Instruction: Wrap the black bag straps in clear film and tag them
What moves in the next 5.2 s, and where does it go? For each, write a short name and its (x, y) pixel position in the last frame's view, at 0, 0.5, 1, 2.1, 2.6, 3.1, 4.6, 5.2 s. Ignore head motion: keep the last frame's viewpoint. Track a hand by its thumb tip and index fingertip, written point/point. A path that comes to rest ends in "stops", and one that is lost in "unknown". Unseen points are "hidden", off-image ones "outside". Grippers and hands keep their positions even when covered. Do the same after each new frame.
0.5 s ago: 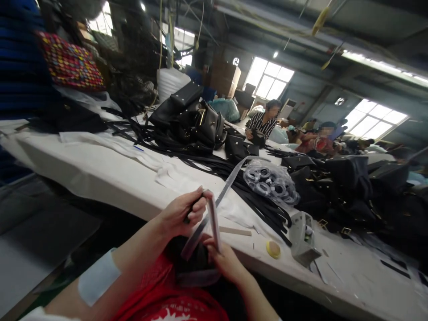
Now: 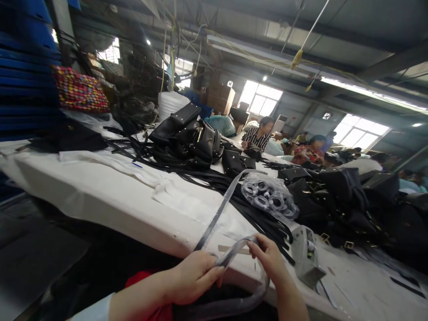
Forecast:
black strap in clear film: (235, 248) (241, 253) (223, 263) (205, 220) (218, 244) (215, 266) (211, 228) (227, 260)
left hand: (224, 270)/(222, 292) (229, 269)/(220, 286) (225, 247)/(236, 273) (220, 226)/(224, 220) (209, 221)/(232, 247) (222, 252)/(216, 289) (209, 198)/(218, 204) (225, 255)/(214, 279)
right hand: (249, 243)/(252, 255) (263, 246)/(268, 259) (233, 265)/(222, 263) unknown

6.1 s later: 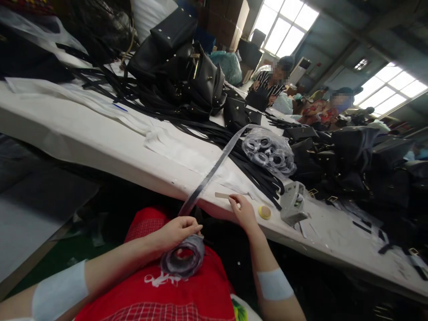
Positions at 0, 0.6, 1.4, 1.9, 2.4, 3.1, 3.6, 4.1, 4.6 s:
black strap in clear film: (183, 257) (187, 253) stops
brown and white paper tag: hidden (224, 193) (225, 193) (225, 195) (225, 194) (225, 193) (241, 183) (228, 189) (226, 190)
right hand: (229, 203)/(225, 204) (231, 201)/(229, 199) (233, 199)/(231, 202) (232, 200)/(230, 201) (231, 202)/(231, 199) (233, 202)/(231, 203) (242, 188)/(241, 191) (230, 195)/(229, 191) (220, 199)/(218, 196)

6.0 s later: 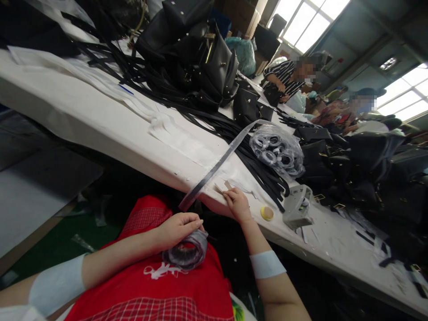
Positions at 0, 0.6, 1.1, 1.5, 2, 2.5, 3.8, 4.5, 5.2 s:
brown and white paper tag: (228, 185) (228, 186) (228, 185) (228, 185) (228, 185) (227, 185) (228, 186) (244, 178) (257, 171)
long brown paper strip: (221, 191) (220, 192) (220, 191) (221, 191) (219, 191) (219, 190) (218, 191) (238, 202) (238, 202)
white paper strip: hidden hidden hidden hidden hidden hidden hidden (253, 180) (244, 189)
right hand: (225, 194)/(222, 194) (224, 196)/(222, 194) (223, 195)/(222, 197) (224, 195)/(221, 196) (223, 196)/(221, 196) (223, 195)/(221, 196) (225, 196)/(223, 196) (243, 183)/(250, 182) (257, 178)/(254, 174)

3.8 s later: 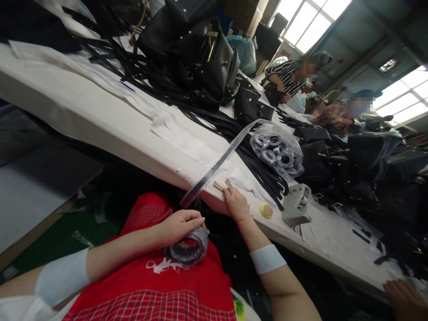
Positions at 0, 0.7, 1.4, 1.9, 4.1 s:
black strap in clear film: (188, 247) (187, 248) (189, 247) (188, 247) (204, 233)
brown and white paper tag: (229, 184) (245, 177) (257, 169) hidden (207, 220)
long brown paper strip: (220, 187) (238, 195) stops
white paper strip: hidden (252, 177) (245, 184) stops
right hand: (226, 194)/(223, 193) (243, 181)/(251, 180) (257, 176)/(254, 173) unknown

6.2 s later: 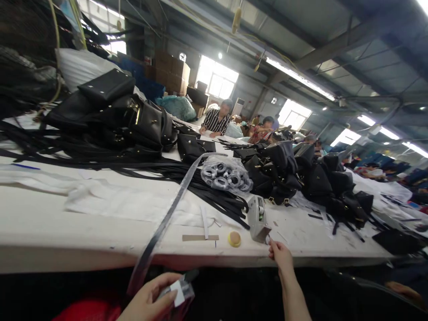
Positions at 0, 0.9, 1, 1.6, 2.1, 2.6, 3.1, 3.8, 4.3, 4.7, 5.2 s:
black strap in clear film: hidden (168, 278) (163, 276) (164, 278) (161, 276) (164, 270) (150, 282) (149, 297) (150, 306) (156, 318) (147, 318)
brown and white paper tag: hidden (168, 279) (165, 277) (166, 277) (163, 275) (162, 274) (152, 264) (157, 270) (159, 283) (163, 298) (160, 292)
right hand: (270, 236)/(269, 243) (172, 285)/(172, 294) (170, 286)/(170, 297) (167, 285)/(176, 301) (159, 284)/(159, 291) (155, 278)/(162, 282) (158, 281)/(149, 284) (154, 288)/(152, 292) (161, 294)/(157, 279) (166, 289)/(164, 295) (174, 291)/(157, 287)

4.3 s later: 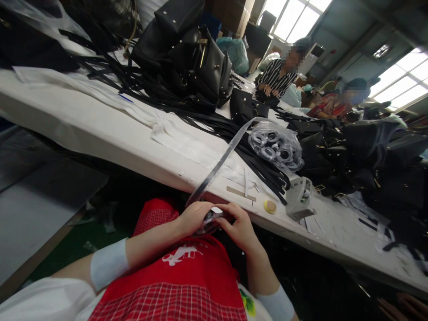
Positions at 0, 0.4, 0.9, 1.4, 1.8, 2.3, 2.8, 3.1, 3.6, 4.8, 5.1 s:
black strap in clear film: (210, 221) (213, 230) (210, 227) (211, 225) (211, 228) (211, 226) (214, 228) (221, 232) (222, 221) (223, 209) (224, 210)
brown and white paper tag: (216, 210) (218, 221) (218, 216) (220, 210) (219, 212) (220, 213) (220, 219) (224, 224) (228, 213) (225, 209) (227, 209)
left hand: (216, 207)/(215, 218) (219, 225)/(220, 232) (222, 210)/(220, 217) (227, 214)/(225, 218) (227, 216)/(222, 224) (228, 222)/(226, 224) (226, 233)/(224, 233) (231, 230)/(228, 236) (235, 207)/(228, 220) (233, 207)/(231, 204) (233, 208)/(231, 204)
right hand: (217, 218)/(215, 207) (221, 216)/(219, 219) (228, 221)/(217, 213) (225, 226)/(220, 226) (223, 218)/(223, 220) (223, 220)/(224, 222) (219, 224)/(229, 221) (246, 197)/(243, 210) (318, 204)/(312, 209) (290, 212)/(284, 215) (238, 209)/(231, 215)

